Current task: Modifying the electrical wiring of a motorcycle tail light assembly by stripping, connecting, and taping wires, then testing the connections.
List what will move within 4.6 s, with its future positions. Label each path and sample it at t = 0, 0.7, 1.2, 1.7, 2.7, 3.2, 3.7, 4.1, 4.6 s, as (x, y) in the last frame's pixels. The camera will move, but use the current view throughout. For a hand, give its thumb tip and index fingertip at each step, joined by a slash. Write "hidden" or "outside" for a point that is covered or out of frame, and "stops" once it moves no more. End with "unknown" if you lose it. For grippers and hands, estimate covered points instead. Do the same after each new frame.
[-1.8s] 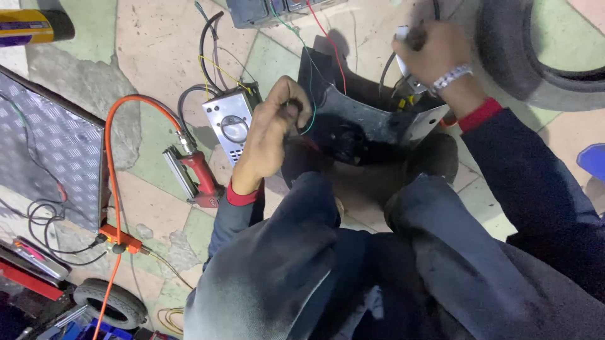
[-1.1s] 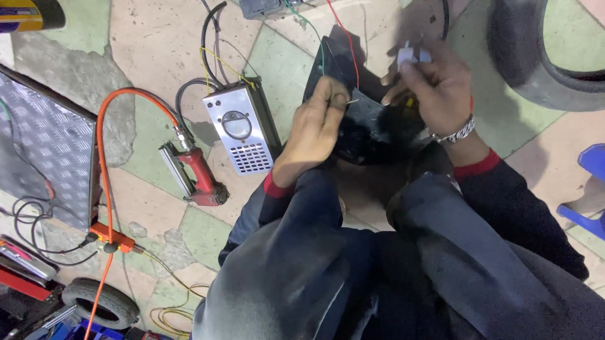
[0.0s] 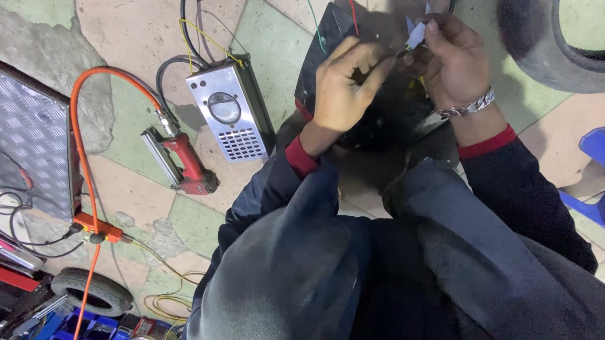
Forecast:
small white connector on black cable: (416, 36) (414, 36) (413, 37) (413, 37) (409, 38) (408, 35) (409, 34) (409, 31) (406, 28)
left hand: (388, 65)/(384, 61) (387, 66)/(382, 60) (390, 69)/(379, 45) stops
right hand: (435, 27)/(427, 18) (433, 28)/(423, 24) (431, 27)/(421, 24) (431, 28)/(423, 19) (425, 35)/(421, 22) (420, 38)/(423, 18) (421, 37)/(422, 13) (416, 41)/(420, 17) (404, 63)/(411, 18)

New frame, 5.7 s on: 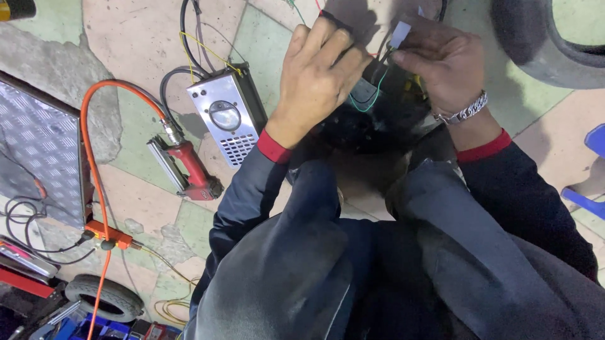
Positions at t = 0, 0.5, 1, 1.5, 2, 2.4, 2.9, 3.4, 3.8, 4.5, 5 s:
red wire: (320, 8) (333, 11) (335, 11) hidden hidden hidden hidden hidden hidden hidden (350, 41)
left hand: (369, 51)/(360, 49) (367, 53)/(371, 44) (368, 50)/(370, 44) (368, 48)/(370, 41) (364, 44)/(375, 32) (367, 48)/(373, 35) (370, 48)/(370, 38) (368, 47)/(368, 38) (371, 50)/(370, 38) (367, 52)/(371, 40) (358, 59)/(350, 44)
right hand: (396, 61)/(405, 23) (392, 55)/(403, 15) (394, 50)/(402, 14) (394, 50)/(399, 18) (395, 44)/(406, 25) (395, 46)/(402, 22) (397, 45)/(402, 25) (396, 44)/(404, 23) (396, 46)/(402, 24) (400, 49)/(407, 22) (408, 52)/(420, 20)

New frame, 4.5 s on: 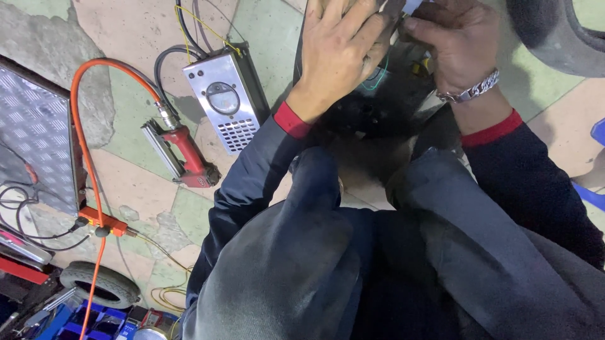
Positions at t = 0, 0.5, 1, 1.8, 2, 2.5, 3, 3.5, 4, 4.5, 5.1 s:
green wire: (374, 86) (378, 87) (342, 59) (352, 51) (353, 54) (357, 56) (327, 47) (324, 47) (324, 47) (325, 46) (328, 41)
small white connector on black cable: (412, 6) (422, 5) outside outside stops
white plug on black cable: hidden hidden hidden hidden hidden (439, 22) (435, 17) (433, 14) (426, 17) (424, 20) (416, 22)
left hand: (378, 31)/(383, 17) (369, 39)/(361, 21) (339, 63)/(337, 61) (354, 74)/(349, 71) (358, 78)/(355, 76) (370, 94)/(367, 82) (384, 90)/(369, 102) (383, 92)/(369, 104) (383, 90)/(369, 101) (384, 89)/(370, 99) (389, 76)/(389, 61)
right hand: (412, 29)/outside (421, 32)/outside outside outside outside (447, 77)/outside (432, 67)/outside (423, 67)/outside (416, 65)/outside (418, 71)/outside (406, 72)/outside

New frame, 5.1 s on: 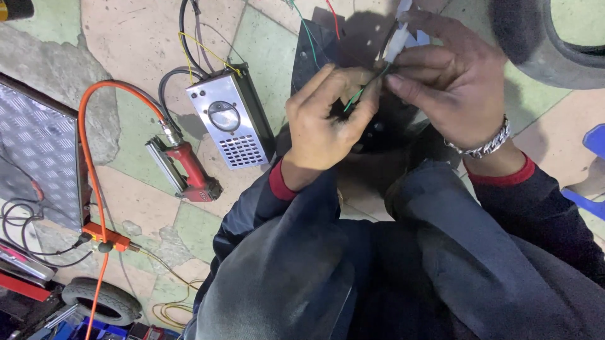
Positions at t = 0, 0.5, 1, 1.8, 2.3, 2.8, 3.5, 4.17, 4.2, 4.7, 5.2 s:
green wire: (317, 61) (317, 64) (353, 104) (370, 114) (364, 114) (361, 113) (360, 112) (397, 58) (397, 58) (358, 72) (346, 89)
white plug on black cable: (397, 42) (396, 39) (416, 39) (412, 33) (408, 29) (406, 28) (406, 25) (423, 18) (424, 16) hidden hidden
left hand: (373, 91)/(372, 78) (374, 88)/(366, 77) (323, 61)/(320, 48) (372, 64)/(375, 51) (377, 60)/(375, 49) (377, 61)/(376, 44) (378, 59)/(378, 36) (385, 76)/(378, 63) (382, 77)/(378, 66) (380, 113)/(385, 105) (322, 96)/(326, 97)
right hand: (391, 86)/(408, 19) (388, 77)/(418, 20) (408, 70)/(436, 21) (411, 63)/(430, 14) (407, 56)/(426, 8) (402, 55)/(424, 6) (403, 53)/(423, 3) (417, 47)/outside (419, 46)/outside (469, 24)/outside outside

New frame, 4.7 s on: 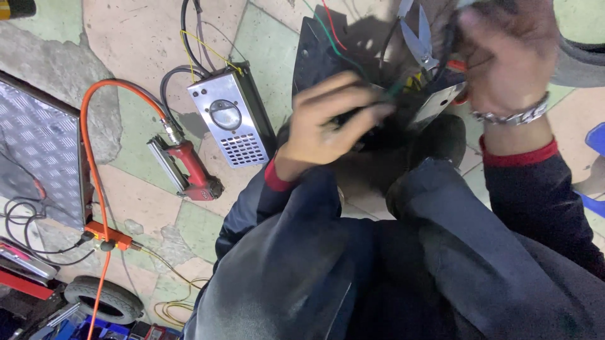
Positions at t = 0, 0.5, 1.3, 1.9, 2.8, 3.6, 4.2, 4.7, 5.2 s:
black tail light assembly: (369, 102) (369, 102) (375, 85) (370, 105) (370, 103) (370, 104) (374, 99) (375, 99) (391, 77)
green wire: (359, 71) (348, 88) (338, 61) (310, 74) (314, 77) (314, 77) (316, 73) (323, 69) (360, 66)
blue wire bundle with white connector: hidden hidden hidden (422, 50) (422, 50) (422, 50) (426, 66) (434, 64) outside
left hand: (382, 111)/(387, 104) (324, 95)/(328, 96) (375, 109)/(374, 100) (353, 130)/(359, 124) (354, 127)/(365, 121) (355, 135)/(359, 128) (359, 134)/(360, 129) (355, 141)/(361, 130) (387, 112)/(379, 108)
right hand: (471, 23)/outside outside (393, 76)/(382, 59) (452, 64)/(444, 51) (468, 63)/(461, 44) (459, 78)/(483, 32) (428, 67)/(458, 60) (436, 75)/(451, 89) (458, 11)/(446, 5)

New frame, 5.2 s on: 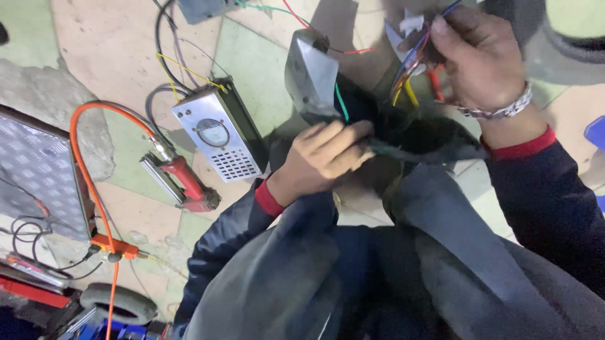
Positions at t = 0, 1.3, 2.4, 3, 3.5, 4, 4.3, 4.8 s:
black tail light assembly: (369, 115) (340, 87) stops
green wire: (339, 99) (310, 68) (329, 67) (352, 62) (356, 60) (358, 60) (356, 61) (366, 60)
blue wire bundle with white connector: (440, 21) (508, 15) (458, 46) (475, 35) (449, 69) (439, 71) (425, 70) (435, 86)
left hand: (370, 145)/(362, 141) (267, 96)/(272, 83) (355, 124)/(352, 115) (364, 131)/(350, 93) (354, 109)/(347, 86) (349, 113)/(352, 83) (355, 110)/(364, 109) (351, 118)/(348, 113)
right hand: (441, 30)/(429, 22) (437, 50)/(439, 34) (401, 82)/(391, 71) (408, 70)/(408, 63) (372, 104)/(374, 89) (367, 113)/(372, 102) (366, 118)/(368, 109) (355, 126)/(373, 118)

